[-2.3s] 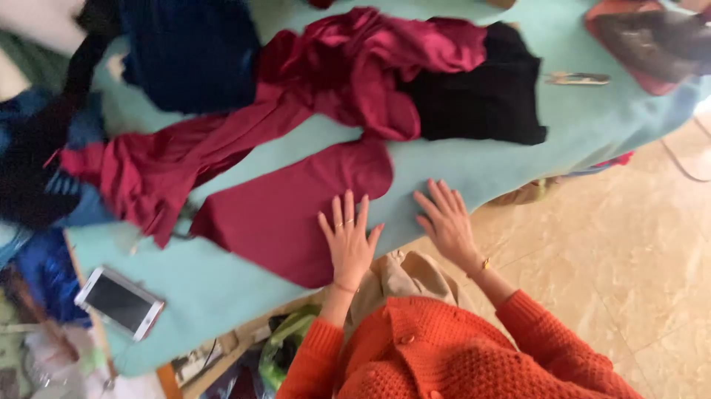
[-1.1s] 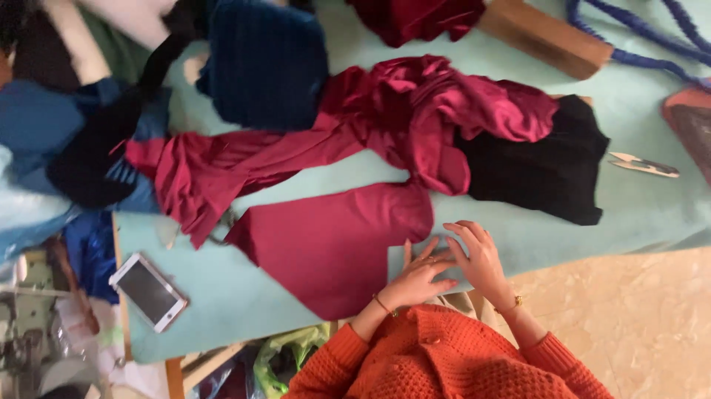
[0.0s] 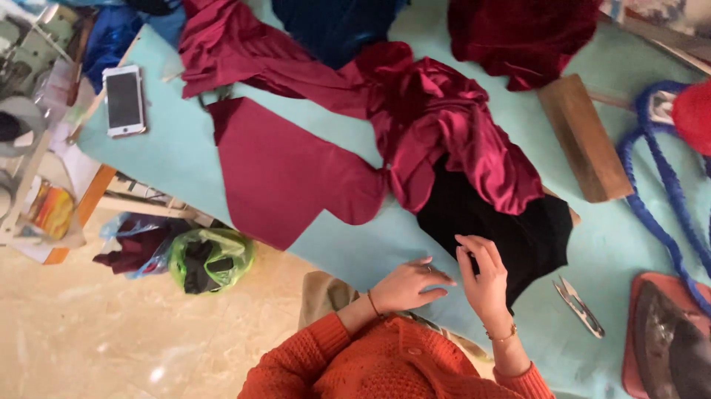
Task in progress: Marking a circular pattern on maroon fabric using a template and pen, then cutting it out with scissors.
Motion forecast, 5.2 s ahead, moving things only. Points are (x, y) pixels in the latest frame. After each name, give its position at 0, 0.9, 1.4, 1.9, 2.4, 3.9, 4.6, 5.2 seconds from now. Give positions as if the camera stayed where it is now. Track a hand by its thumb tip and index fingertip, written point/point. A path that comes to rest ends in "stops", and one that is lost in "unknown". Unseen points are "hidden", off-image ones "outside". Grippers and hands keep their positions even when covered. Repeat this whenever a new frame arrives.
yellow thread spool: hidden hidden hidden outside outside (297, 188) stops
left hand: (445, 291)/(454, 284) (287, 142)/(278, 114) (280, 132)/(278, 104) (285, 132)/(282, 104) (282, 129)/(279, 100) (289, 209)/(275, 187) (264, 248)/(242, 236) (339, 263)/(335, 231)
right hand: (462, 250)/(458, 238) (364, 91)/(361, 64) outside outside outside (311, 208)/(307, 191) (391, 263)/(393, 249) (377, 271)/(384, 253)

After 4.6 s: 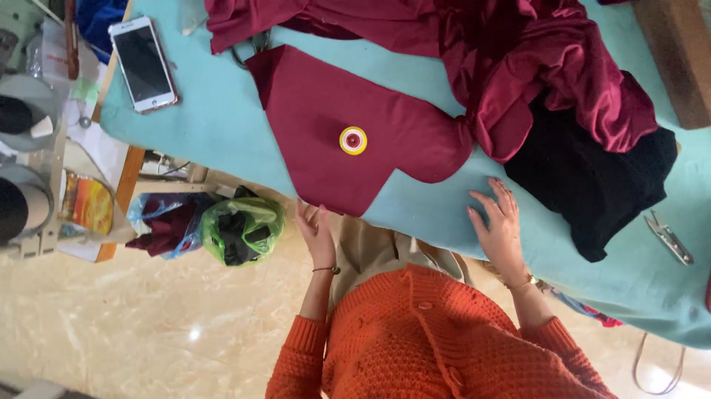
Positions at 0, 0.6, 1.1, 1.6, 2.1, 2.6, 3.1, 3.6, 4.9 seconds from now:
left hand: (323, 208)/(296, 199) (415, 215)/(411, 180) (538, 271)/(558, 238) (592, 305)/(634, 280) (574, 303)/(625, 275) (668, 287)/(661, 260) (663, 264)/(654, 250) (693, 268)/(676, 252) (682, 265)/(668, 245)
right hand: (470, 208)/(471, 192) (454, 217)/(461, 198) (598, 281)/(600, 268) (708, 355)/(702, 342) (689, 356)/(685, 342) outside outside outside outside

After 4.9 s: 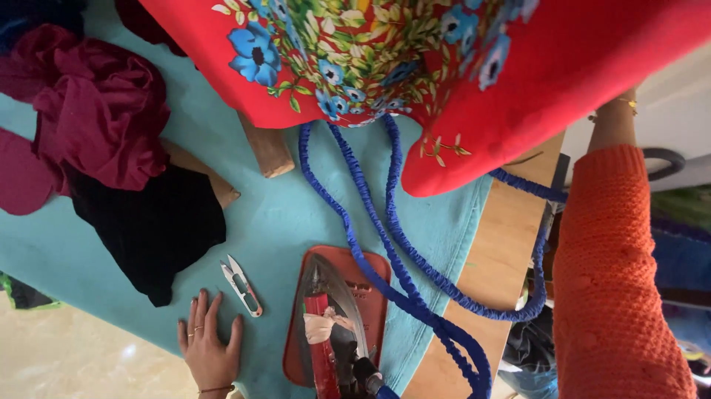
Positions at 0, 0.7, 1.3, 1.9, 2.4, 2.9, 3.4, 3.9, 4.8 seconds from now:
thin blue pen: hidden (684, 55) (316, 287) outside outside outside outside outside (48, 173)
left hand: (238, 319)/(220, 295) (237, 317)/(217, 295) (225, 327)/(205, 310) outside outside outside outside outside outside
right hand: (614, 35)/(617, 46) outside/(698, 59) (362, 281)/(363, 277) outside outside outside outside outside (41, 176)/(51, 165)

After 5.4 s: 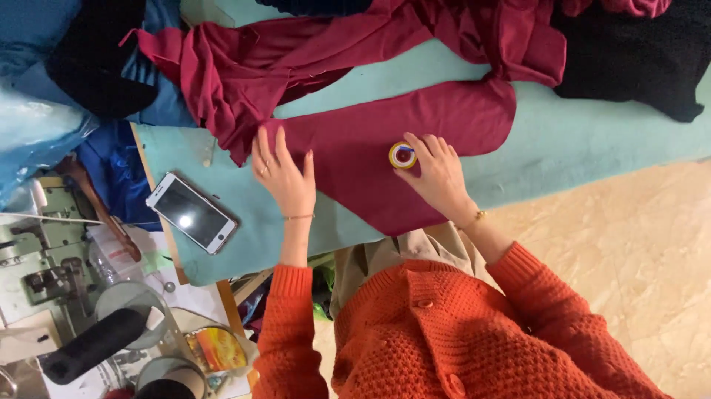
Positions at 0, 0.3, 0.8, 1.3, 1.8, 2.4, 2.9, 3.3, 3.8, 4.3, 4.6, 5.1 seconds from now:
flat maroon fabric piece: (378, 150) (391, 148) (393, 152) (368, 163) (358, 164) stops
yellow thread spool: (402, 155) (500, 135) (568, 129) (568, 129) (568, 129) (444, 134) (436, 131) (436, 132) (437, 134) (440, 139) stops
thin blue pen: (408, 149) (509, 127) (459, 203) (437, 229) (569, 156) (451, 130) (458, 117) (527, 123) (485, 106) (484, 119) (474, 121) (459, 119)
left hand: (310, 152)/(280, 130) (304, 141)/(290, 129) (292, 143)/(280, 129) (249, 159)/(246, 148) (347, 166)/(335, 148) (390, 165)/(377, 133) (392, 159)/(376, 133) (449, 145)/(426, 111) (442, 146)/(431, 121) (443, 150)/(435, 126) stops
right hand: (398, 172)/(407, 136) (485, 143)/(510, 124) (432, 216)/(459, 203) (417, 227)/(428, 209) (536, 161)/(567, 149) (436, 158)/(440, 117) (439, 146)/(449, 100) (526, 115)/(508, 115) (493, 102)/(480, 103) (493, 116)/(488, 117) (481, 116)/(474, 119) (462, 116)/(457, 117)

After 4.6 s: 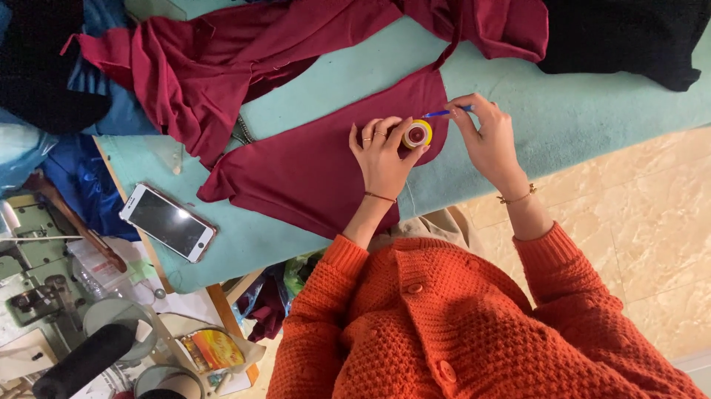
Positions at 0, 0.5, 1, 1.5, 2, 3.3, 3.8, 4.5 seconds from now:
yellow thread spool: (417, 134) (417, 131) (417, 131) (416, 131) (416, 130) (377, 125) (402, 145) (416, 130)
thin blue pen: (448, 112) (433, 110) (452, 141) (446, 155) (461, 138) (486, 178) (467, 131) (527, 134)
left hand: (420, 144)/(410, 121) (420, 139)/(410, 120) (419, 143)/(410, 119) (419, 144)/(407, 122) (421, 143)/(406, 126) (383, 135)/(361, 113) (406, 156)/(392, 131) (418, 146)/(403, 114)
right hand: (455, 106)/(448, 109) (435, 107)/(431, 108) (454, 148)/(453, 146) (452, 157)/(447, 155) (468, 139)/(464, 139) (509, 176)/(484, 173) (472, 129)/(451, 120) (529, 135)/(512, 127)

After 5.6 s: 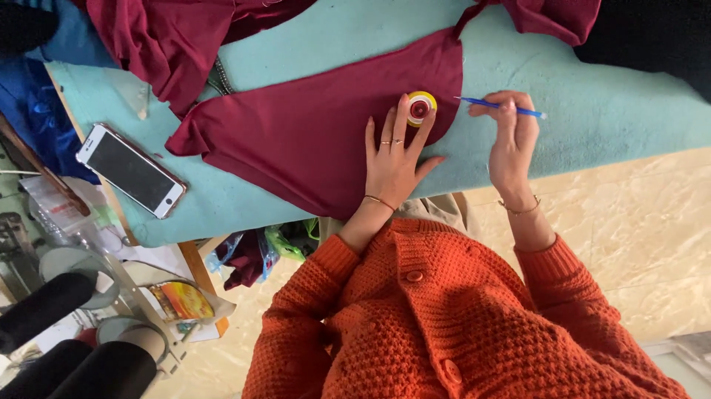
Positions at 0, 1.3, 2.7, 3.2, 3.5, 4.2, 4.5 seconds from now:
thin blue pen: (500, 106) (452, 89) (464, 86) (423, 72) (399, 86) (415, 72) (429, 67)
right hand: (511, 100)/(489, 101) (444, 88)/(445, 89) (458, 86)/(459, 87) (416, 74)/(413, 74) (392, 92)/(391, 89) (410, 78)/(413, 77) (425, 69)/(428, 69)

